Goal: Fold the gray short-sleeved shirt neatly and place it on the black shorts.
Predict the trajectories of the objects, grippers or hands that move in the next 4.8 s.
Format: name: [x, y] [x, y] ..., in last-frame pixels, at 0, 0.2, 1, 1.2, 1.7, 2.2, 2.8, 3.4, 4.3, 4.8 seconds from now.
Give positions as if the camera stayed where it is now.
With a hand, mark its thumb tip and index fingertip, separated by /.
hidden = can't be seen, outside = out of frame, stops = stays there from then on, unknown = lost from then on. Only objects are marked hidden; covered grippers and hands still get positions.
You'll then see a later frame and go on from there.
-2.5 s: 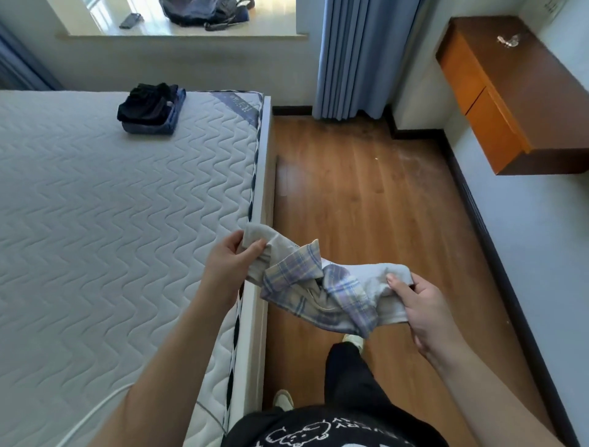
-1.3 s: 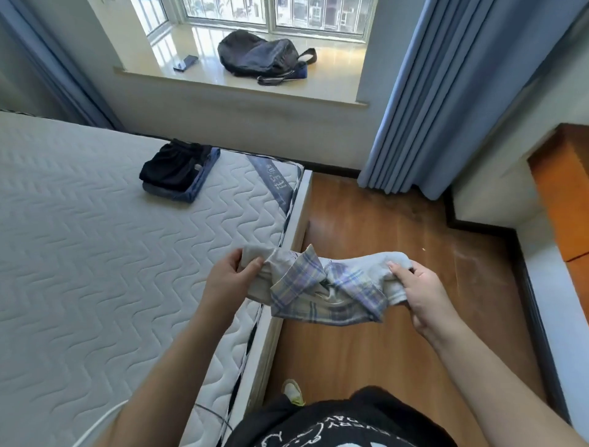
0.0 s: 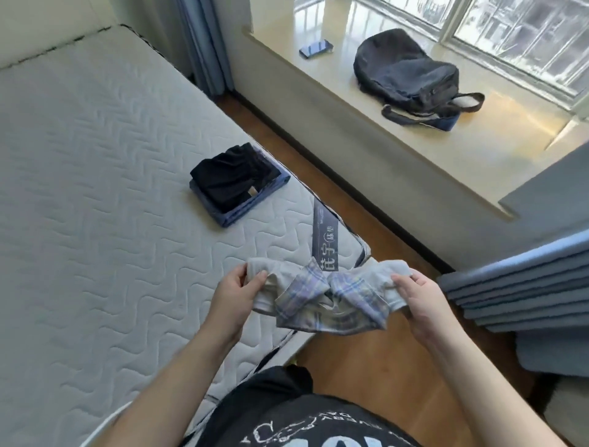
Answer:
gray polo shirt with plaid collar: [329, 295] [312, 255] [209, 267] [217, 288] [255, 284] [274, 264] [284, 259] [278, 266] [286, 226] [304, 224]
left hand: [265, 274]/[269, 271] [252, 243]/[255, 239] [183, 317]/[181, 316] [225, 335]/[229, 338] [306, 297]/[307, 302] [333, 271]/[339, 276] [293, 218]/[290, 216] [292, 221]/[278, 221] [262, 209]/[255, 213] [277, 227]/[275, 224]
right hand: [391, 279]/[383, 277] [366, 234]/[357, 231] [222, 215]/[220, 217] [227, 233]/[230, 236] [275, 228]/[278, 226] [290, 215]/[286, 209] [320, 236]/[322, 239] [320, 281]/[332, 283] [320, 207]/[318, 204] [332, 185]/[327, 181]

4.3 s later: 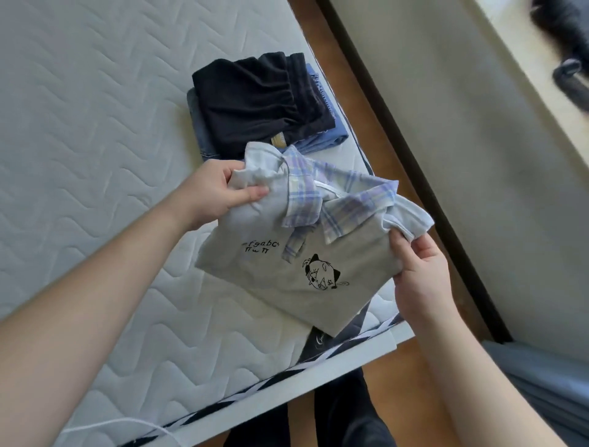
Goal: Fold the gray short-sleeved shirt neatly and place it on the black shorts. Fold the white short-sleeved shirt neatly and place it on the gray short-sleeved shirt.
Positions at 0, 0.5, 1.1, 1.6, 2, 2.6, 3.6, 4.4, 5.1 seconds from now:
gray polo shirt with plaid collar: [308, 238] [344, 272] [323, 271] [311, 255] [304, 243] [305, 231] [304, 207] stops
left hand: [272, 192]/[261, 190] [281, 259]/[285, 237] [248, 217]/[239, 211] [246, 222]/[231, 227] [273, 277]/[258, 266] [272, 321]/[266, 325] unknown
right hand: [392, 230]/[388, 218] [453, 206]/[439, 189] [358, 179]/[352, 174] [351, 181]/[357, 181] [367, 252]/[378, 252] [391, 278]/[397, 269] outside unknown

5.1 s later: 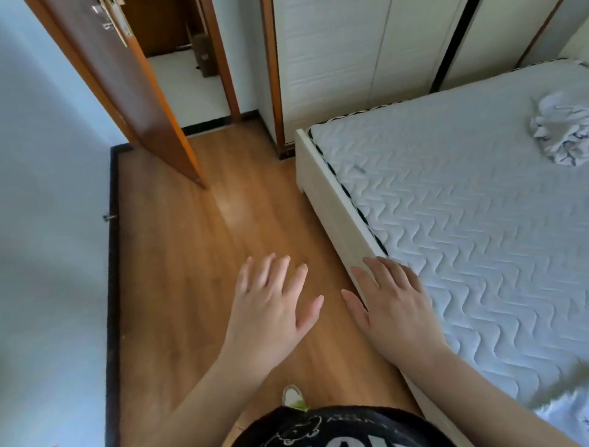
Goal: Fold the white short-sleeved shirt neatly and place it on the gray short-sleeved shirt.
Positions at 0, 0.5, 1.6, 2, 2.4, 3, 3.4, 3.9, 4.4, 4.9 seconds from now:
left hand: [315, 295]/[297, 272] [260, 226]/[250, 222] [199, 90]/[198, 88] [221, 51]/[222, 51] [232, 21]/[233, 26] [258, 10]/[265, 13] [300, 13]/[310, 15] [346, 10]/[358, 13] [380, 25]/[390, 34] [375, 19]/[385, 28]
right hand: [351, 288]/[362, 273] [292, 211]/[301, 202] [225, 87]/[230, 89] [246, 62]/[252, 65] [253, 40]/[260, 42] [273, 22]/[283, 26] [310, 25]/[320, 29] [351, 29]/[362, 33] [368, 37]/[377, 44] [363, 25]/[369, 38]

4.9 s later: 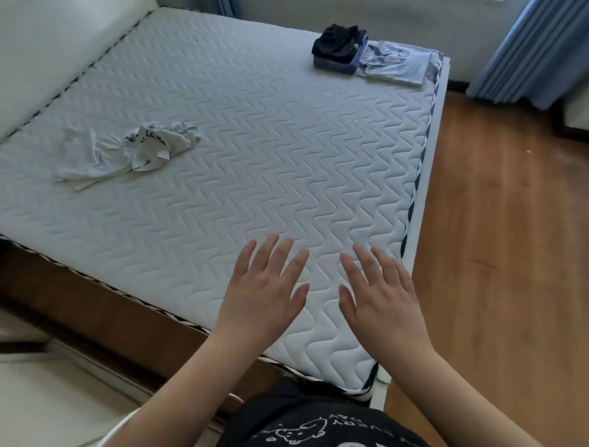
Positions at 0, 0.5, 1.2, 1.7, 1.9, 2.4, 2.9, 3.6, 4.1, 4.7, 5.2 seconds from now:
left hand: [300, 282]/[295, 255] [234, 289]/[228, 258] [95, 215]/[106, 196] [22, 195]/[24, 176] outside outside outside outside [3, 123]/[7, 115] [64, 156]/[65, 154] [79, 158]/[82, 151]
right hand: [346, 286]/[349, 261] [299, 278]/[301, 246] [135, 208]/[155, 193] [70, 178]/[80, 158] [25, 157]/[38, 138] outside outside outside [20, 119]/[26, 109] [74, 138]/[76, 137] [77, 151]/[76, 148]

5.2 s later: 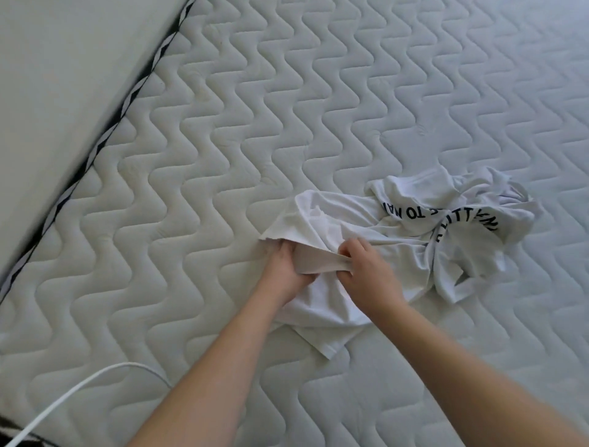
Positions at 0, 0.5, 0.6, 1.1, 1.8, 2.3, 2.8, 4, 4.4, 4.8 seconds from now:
white T-shirt with black lettering: [405, 244] [409, 241] [407, 242] [407, 242] [414, 247] [422, 261] [542, 304] hidden hidden hidden
left hand: [320, 270]/[301, 239] [346, 308]/[358, 290] [344, 317]/[356, 298] [344, 347]/[353, 321] [280, 334]/[278, 306] [319, 343]/[322, 322] [547, 375]/[557, 317] unknown
right hand: [341, 268]/[341, 262] [376, 294]/[372, 277] [375, 295]/[370, 285] [430, 315]/[424, 317] [390, 292]/[381, 278] [514, 314]/[501, 314] outside unknown

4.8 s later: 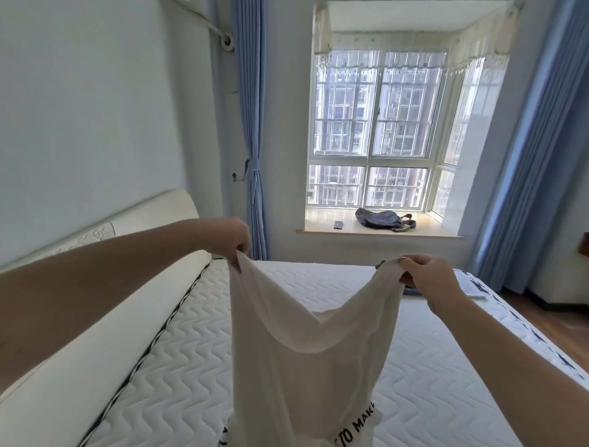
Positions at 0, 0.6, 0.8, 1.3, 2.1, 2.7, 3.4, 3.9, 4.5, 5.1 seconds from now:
white T-shirt with black lettering: [308, 369] [307, 400] [340, 419] [347, 432] outside outside outside [308, 445] [309, 315] [300, 325]
left hand: [242, 270]/[231, 256] [165, 276]/[150, 276] [197, 327]/[187, 328] outside/[328, 401] outside outside outside/[184, 444] [185, 349]/[187, 349] [226, 234]/[227, 233] [209, 334]/[211, 330]
right hand: [404, 261]/[397, 260] [410, 286]/[406, 282] [377, 304]/[374, 305] [370, 330]/[367, 324] [415, 328]/[411, 323] [405, 326]/[400, 321] [441, 394]/[433, 391] [431, 362]/[430, 370] [417, 253]/[417, 252] [395, 337]/[392, 335]

